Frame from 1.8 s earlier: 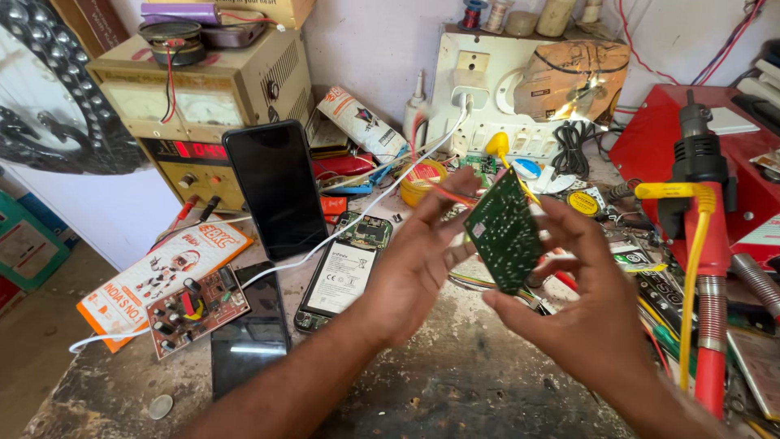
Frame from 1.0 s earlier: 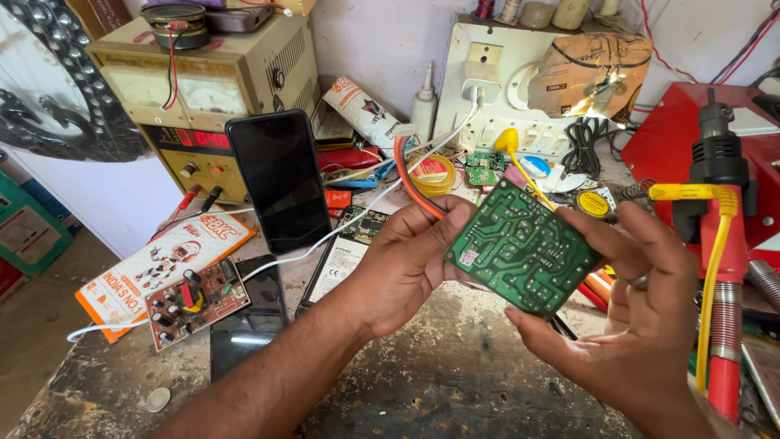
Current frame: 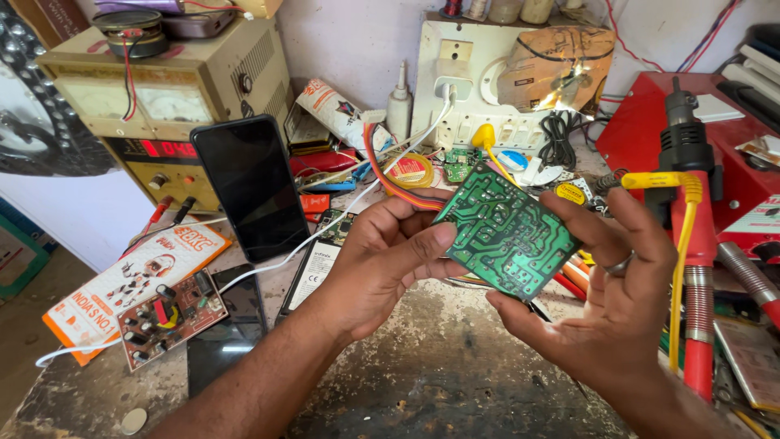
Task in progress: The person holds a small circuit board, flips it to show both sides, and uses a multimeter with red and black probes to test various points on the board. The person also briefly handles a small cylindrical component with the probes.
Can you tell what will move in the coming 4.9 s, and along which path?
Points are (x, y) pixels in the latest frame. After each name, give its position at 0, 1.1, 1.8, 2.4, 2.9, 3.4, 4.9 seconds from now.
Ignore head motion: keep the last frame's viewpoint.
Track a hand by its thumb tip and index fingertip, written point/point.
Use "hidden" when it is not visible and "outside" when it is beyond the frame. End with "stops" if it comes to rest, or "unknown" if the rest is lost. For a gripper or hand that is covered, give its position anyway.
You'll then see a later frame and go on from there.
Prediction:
green and brown circuit board with ribbon cable: (507, 234) (477, 250) (491, 204) (461, 197) (435, 234) (465, 225) (481, 223)
left hand: (442, 230)/(455, 202) (453, 263)/(466, 213) (497, 262)/(478, 235) (433, 228)/(440, 211) (422, 231)/(428, 204) (429, 227)/(441, 209) (435, 232)/(451, 213)
right hand: (495, 301)/(615, 196) (566, 235)/(496, 257) (536, 260)/(528, 211) outside/(546, 368) outside/(615, 314) (425, 320)/(524, 190) (451, 285)/(539, 164)

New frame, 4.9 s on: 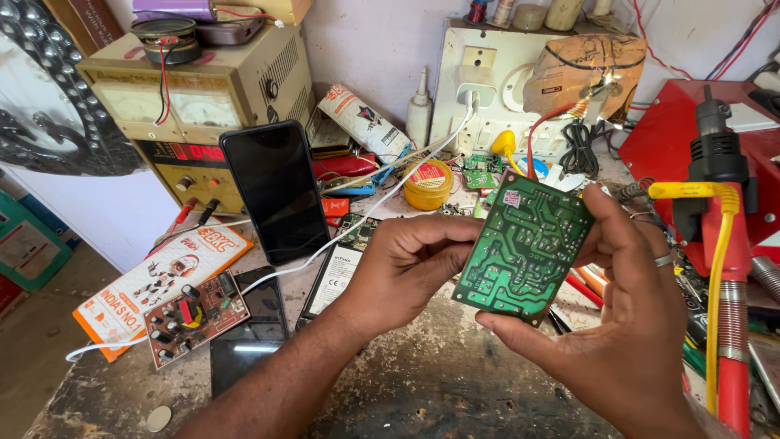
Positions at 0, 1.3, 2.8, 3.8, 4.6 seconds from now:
green and brown circuit board with ribbon cable: (524, 248) (537, 271) (592, 267) (546, 309) (550, 312)
left hand: (472, 254)/(490, 235) (512, 293)/(517, 259) (508, 284)/(510, 236) (494, 265)/(502, 248) (492, 288)/(529, 272)
right hand: (492, 312)/(591, 190) (511, 359)/(541, 203) (601, 315)/(559, 206) (524, 396)/(520, 238) (530, 404)/(524, 240)

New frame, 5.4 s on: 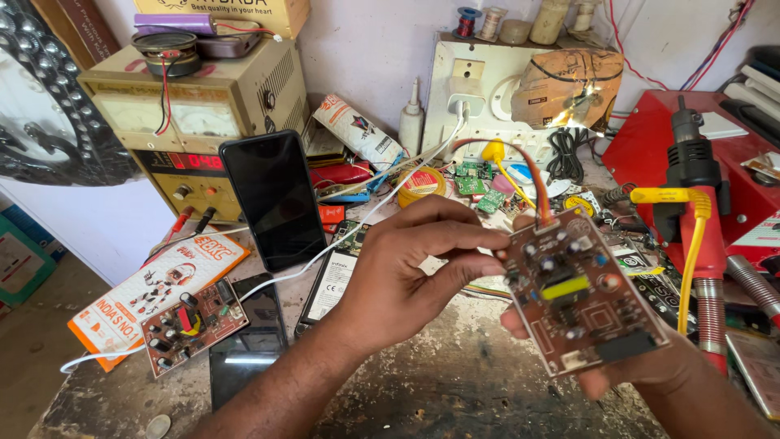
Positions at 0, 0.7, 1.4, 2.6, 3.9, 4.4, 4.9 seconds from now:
green and brown circuit board with ribbon cable: (578, 290) (551, 293) (522, 304) (523, 250) (460, 269) (464, 266) (545, 256)
yellow soldering iron: (658, 195) (658, 195) (658, 195) (658, 195) (664, 195) (605, 253) (662, 248)
left hand: (488, 264)/(502, 235) (490, 262)/(498, 238) (506, 269)/(495, 252) (494, 258)/(497, 234) (444, 243)/(447, 237) (450, 239)/(455, 231) (499, 300)/(502, 244)
right hand: (602, 376)/(542, 235) (544, 370)/(522, 236) (506, 375)/(504, 244) (519, 302)/(559, 199) (623, 194)/(654, 184) (519, 335)/(570, 277) (524, 345)/(626, 255)

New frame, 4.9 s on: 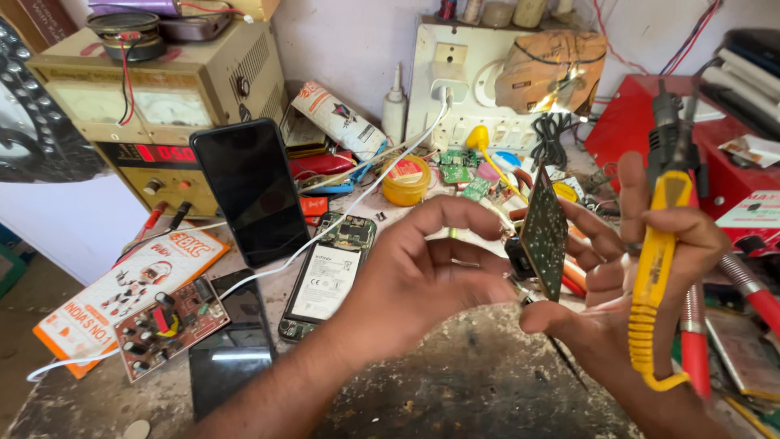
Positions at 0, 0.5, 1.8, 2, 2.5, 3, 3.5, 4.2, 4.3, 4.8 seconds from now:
green and brown circuit board with ribbon cable: (542, 234) (587, 250) (589, 268) (591, 296) (496, 335) (481, 367) (487, 358) (451, 364) (446, 365) (448, 356)
yellow soldering iron: (665, 219) (719, 224) (655, 240) (691, 250) outside (668, 205) stops
orange multimeter probe: (590, 280) (590, 280) (590, 280) (590, 280) (590, 280) (590, 280) (573, 289) (597, 302) (604, 296) (600, 290)
left hand: (495, 283)/(496, 224) (514, 276)/(521, 239) (564, 316)/(567, 241) (558, 303)/(551, 249) (505, 318)/(477, 272) (476, 349)/(495, 309) (465, 332)/(500, 283) (433, 303)/(446, 280) (432, 307)/(445, 282) (426, 300)/(437, 280)
right hand: (522, 328)/(626, 230) (531, 334)/(680, 241) (552, 372)/(631, 249) (666, 271)/(696, 211) outside/(772, 177) (611, 241)/(646, 207) (570, 290)/(576, 270) (598, 303)/(587, 252) (591, 291)/(593, 248) (598, 291)/(603, 283)

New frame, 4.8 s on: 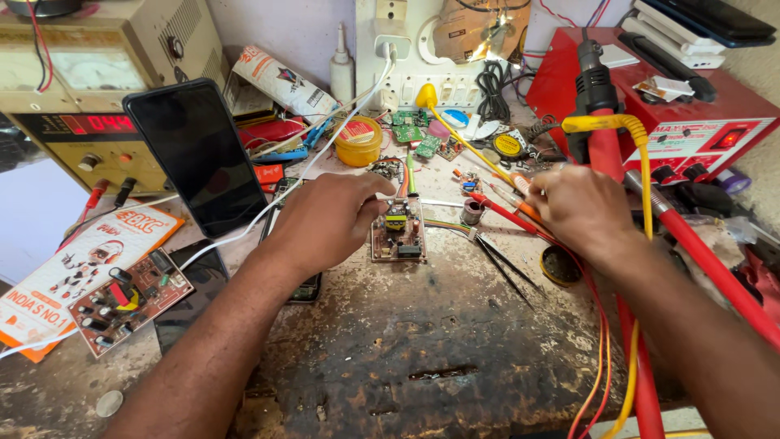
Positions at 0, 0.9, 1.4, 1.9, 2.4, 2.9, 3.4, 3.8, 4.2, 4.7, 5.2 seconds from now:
green and brown circuit board with ribbon cable: (397, 230) (396, 248) (404, 263) (404, 263) (392, 241) (417, 209) (426, 195) (428, 191) (418, 183) (411, 181) (400, 180)
red multimeter probe: (506, 215) (506, 215) (516, 178) (440, 240) (355, 168) (356, 180) (372, 190) (375, 195) (362, 187) (354, 181) (353, 178)
orange multimeter probe: (524, 187) (526, 193) (541, 186) (489, 214) (432, 248) (449, 187) (453, 173) (460, 167) (474, 160) (475, 161) (486, 161)
left hand: (381, 208)/(390, 192) (383, 223)/(390, 203) (401, 235)/(427, 200) (417, 239)/(436, 209) (386, 181)/(385, 174) (392, 196)/(399, 190) (411, 194)/(411, 187) (414, 191)/(408, 182) (403, 183)/(396, 177) (395, 178)/(389, 175) (388, 179)/(381, 174)
right hand: (530, 200)/(534, 194) (522, 210)/(512, 169) (522, 197)/(544, 162) (449, 234)/(447, 218) (423, 261)/(423, 243) (442, 206)/(437, 214) (443, 192)/(441, 204) (446, 186)/(437, 190) (464, 177)/(446, 177) (460, 176)/(470, 138) (465, 172)/(464, 154)

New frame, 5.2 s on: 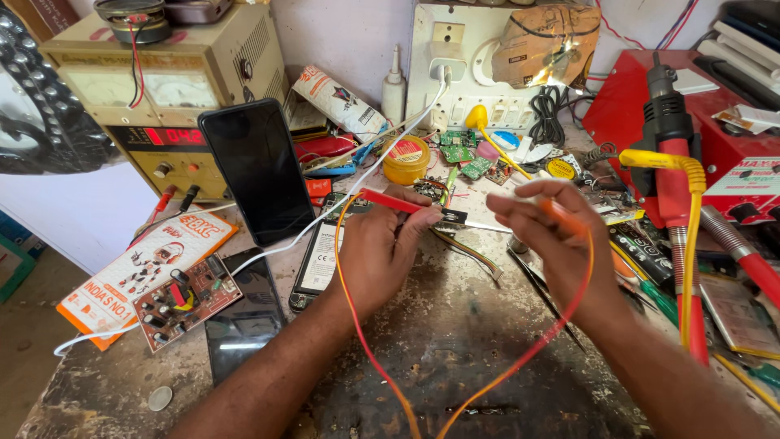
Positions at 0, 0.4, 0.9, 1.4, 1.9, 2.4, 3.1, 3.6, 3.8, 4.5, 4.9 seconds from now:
green and brown circuit board with ribbon cable: (448, 218) (436, 219) (438, 231) (445, 254) (464, 257) (472, 244) (482, 241) (481, 234) (478, 238) (468, 239) (468, 239)
red multimeter probe: (394, 202) (394, 203) (389, 212) (411, 224) (451, 209) (474, 177) (499, 169) (494, 173) (494, 169) (483, 165) (483, 165)
orange multimeter probe: (555, 213) (531, 226) (503, 262) (509, 292) (516, 289) (524, 271) (529, 264) (531, 257) (574, 240) (501, 125) (494, 127)
left hand: (434, 213)/(425, 207) (427, 213)/(417, 207) (424, 223)/(412, 213) (440, 243)/(416, 240) (466, 241)/(438, 218) (475, 217)/(455, 197) (480, 218)/(472, 196) (484, 214)/(475, 190) (483, 212)/(472, 193) (461, 212)/(460, 194) (461, 210)/(462, 189)
right hand: (519, 210)/(518, 190) (498, 211)/(479, 196) (463, 240)/(474, 231) (469, 265)/(477, 251) (477, 262)/(487, 246) (487, 247)/(495, 229) (493, 244)/(501, 227) (491, 242)/(501, 223) (536, 216)/(530, 185) (488, 168)/(476, 146) (482, 173)/(470, 155)

